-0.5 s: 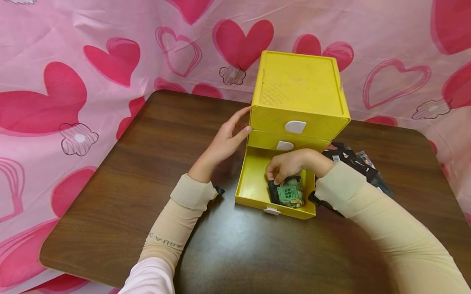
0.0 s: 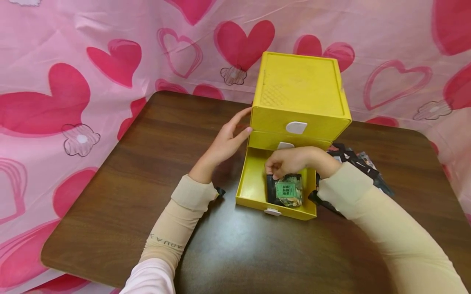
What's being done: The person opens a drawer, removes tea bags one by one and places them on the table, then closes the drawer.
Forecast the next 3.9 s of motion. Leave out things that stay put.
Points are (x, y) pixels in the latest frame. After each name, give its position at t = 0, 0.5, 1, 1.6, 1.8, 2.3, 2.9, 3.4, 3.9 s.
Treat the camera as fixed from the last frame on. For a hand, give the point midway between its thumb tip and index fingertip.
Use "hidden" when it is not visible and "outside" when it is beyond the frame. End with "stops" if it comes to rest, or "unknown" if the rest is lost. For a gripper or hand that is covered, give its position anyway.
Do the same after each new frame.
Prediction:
black tea bag with green label: (284, 189) (282, 185) (296, 178) (323, 175) (334, 173) (343, 168) (341, 169) (329, 164) (329, 164)
right hand: (276, 179) (275, 174) (292, 163) (328, 159) (340, 157) (357, 155) (354, 155) (359, 174) (314, 227)

